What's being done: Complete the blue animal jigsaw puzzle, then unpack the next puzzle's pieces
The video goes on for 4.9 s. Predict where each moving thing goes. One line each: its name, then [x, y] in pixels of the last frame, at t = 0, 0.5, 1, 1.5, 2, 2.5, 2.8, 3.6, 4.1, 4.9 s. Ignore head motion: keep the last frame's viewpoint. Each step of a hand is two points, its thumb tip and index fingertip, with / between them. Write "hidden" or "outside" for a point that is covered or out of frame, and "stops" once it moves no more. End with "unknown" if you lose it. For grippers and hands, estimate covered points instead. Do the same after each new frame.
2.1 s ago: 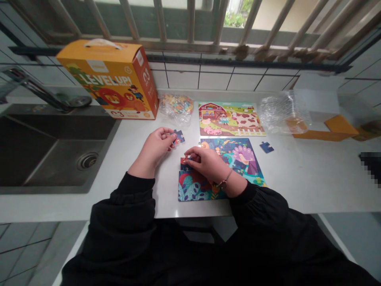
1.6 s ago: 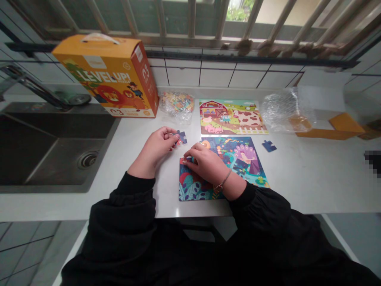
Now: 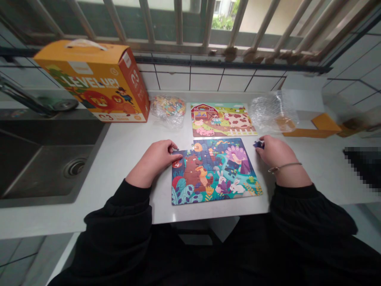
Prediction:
dark blue corner puzzle piece: [259, 145] [246, 141] [176, 142] stops
left hand: [181, 157]/[176, 153] [182, 157]/[176, 153] [172, 144]/[170, 146] [174, 143]/[172, 141] [175, 146]/[172, 145] [175, 147]/[174, 145] [175, 147]/[173, 144] [174, 147]/[173, 145] [175, 147]/[174, 145] [175, 147]/[174, 149]
right hand: [257, 148]/[258, 143] [243, 143]/[245, 145] [179, 142]/[178, 139] [180, 143]/[182, 145] [177, 147]/[179, 144] [177, 148]/[178, 147] [178, 148]/[177, 149] [180, 147]/[176, 150] [185, 146]/[179, 147] [180, 148]/[180, 145]

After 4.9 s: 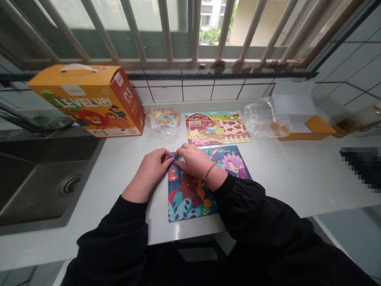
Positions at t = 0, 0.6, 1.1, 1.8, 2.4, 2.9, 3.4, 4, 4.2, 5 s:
dark blue edge puzzle piece: hidden hidden hidden hidden [243, 175] [189, 152] [185, 152] [185, 153] [185, 155] [183, 157]
left hand: [171, 160]/[171, 161] [170, 161]/[170, 162] [169, 161]/[171, 160] [169, 160]/[171, 161] [171, 158]/[171, 157] [171, 153]/[171, 155] [170, 150]/[170, 151] [174, 153]/[172, 154] [177, 155]/[174, 155] [180, 163]/[175, 155]
right hand: [176, 160]/[176, 157] [180, 157]/[174, 160] [182, 157]/[177, 158] [232, 188]/[230, 171] [240, 185]/[240, 174] [188, 157]/[186, 151] [182, 155]/[183, 152] [183, 156]/[183, 153] [181, 159]/[182, 155] [183, 162]/[181, 160]

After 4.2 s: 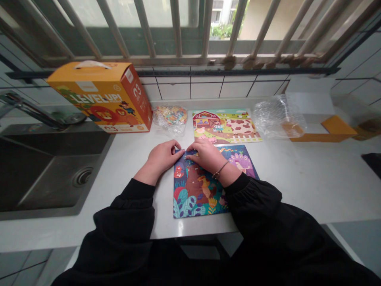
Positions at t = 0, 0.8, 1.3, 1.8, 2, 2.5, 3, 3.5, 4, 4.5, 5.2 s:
blue animal jigsaw puzzle: [214, 180] [214, 180] [214, 180] [214, 180] [214, 180] [214, 180] [225, 184] [267, 187] [293, 175] [289, 173] [289, 173]
left hand: [183, 152]/[180, 152] [186, 160]/[181, 152] [186, 160]/[181, 152] [182, 171]/[184, 152] [181, 169]/[184, 153] [179, 154]/[177, 148] [178, 152]/[176, 148] [178, 153]/[175, 149] [177, 150]/[175, 150] [181, 133]/[172, 131] [163, 121]/[168, 129]
right hand: [187, 156]/[188, 152] [189, 159]/[187, 158] [192, 156]/[188, 156] [184, 178]/[181, 161] [183, 186]/[181, 165] [179, 193]/[179, 168] [171, 202]/[169, 184] [218, 199]/[211, 188] [248, 188]/[240, 180] [199, 162]/[198, 161] [190, 152]/[193, 156]

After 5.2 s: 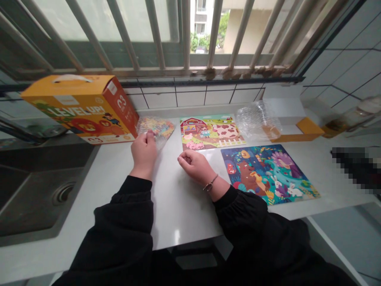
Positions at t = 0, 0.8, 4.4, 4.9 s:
clear plastic puzzle bag: [156, 130] [173, 156] [190, 147] hidden
stack of yellow-orange puzzle pieces: [158, 128] [177, 156] [164, 155] [153, 151]
left hand: [150, 131]/[156, 138] [146, 135]/[161, 140] [173, 158]/[164, 148] [160, 146]/[150, 148]
right hand: [178, 160]/[181, 164] [187, 143]/[186, 146] [215, 133]/[207, 146] unknown

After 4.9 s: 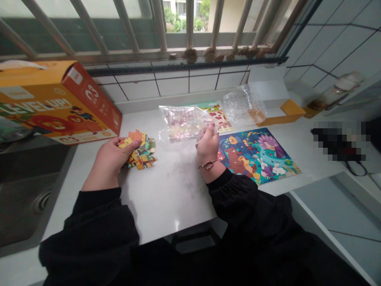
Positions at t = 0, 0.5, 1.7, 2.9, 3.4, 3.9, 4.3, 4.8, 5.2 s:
stack of yellow-orange puzzle pieces: [136, 147] [151, 146] [166, 148] [159, 147] [161, 152] [163, 151] [135, 137] [140, 139] [143, 139]
left hand: [143, 141]/[133, 143] [158, 144]/[146, 140] [170, 152]/[164, 141] [163, 155]/[158, 139] [168, 161]/[162, 147] [170, 161]/[164, 145] [148, 139]/[133, 134] [150, 140]/[135, 136] [154, 143]/[140, 137]

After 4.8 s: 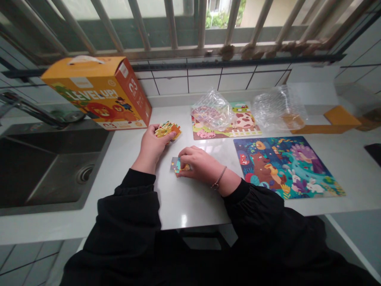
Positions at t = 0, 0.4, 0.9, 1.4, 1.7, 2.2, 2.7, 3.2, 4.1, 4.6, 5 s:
stack of yellow-orange puzzle pieces: [167, 131] [169, 132] [176, 136] [179, 138] [179, 141] [187, 142] [189, 142] stops
small bunch of colorful puzzle pieces: [180, 166] [182, 167] [182, 168] [188, 152] [194, 146] [194, 147] hidden hidden hidden hidden hidden
left hand: [176, 133]/[163, 127] [179, 136]/[166, 129] [185, 144]/[175, 132] [188, 147]/[181, 135] [187, 153]/[183, 136] [192, 155]/[188, 138] [195, 158]/[190, 132] [195, 155]/[189, 133] [199, 155]/[191, 135] [197, 156]/[192, 139] [198, 159]/[193, 137]
right hand: [179, 175]/[183, 170] [182, 177]/[175, 160] [184, 178]/[177, 163] [188, 157]/[181, 150] [195, 150]/[188, 143] [194, 153]/[193, 129] [186, 149]/[192, 128] [183, 151]/[189, 129] [193, 137]/[192, 129] [191, 139]/[192, 130] [190, 143]/[190, 133]

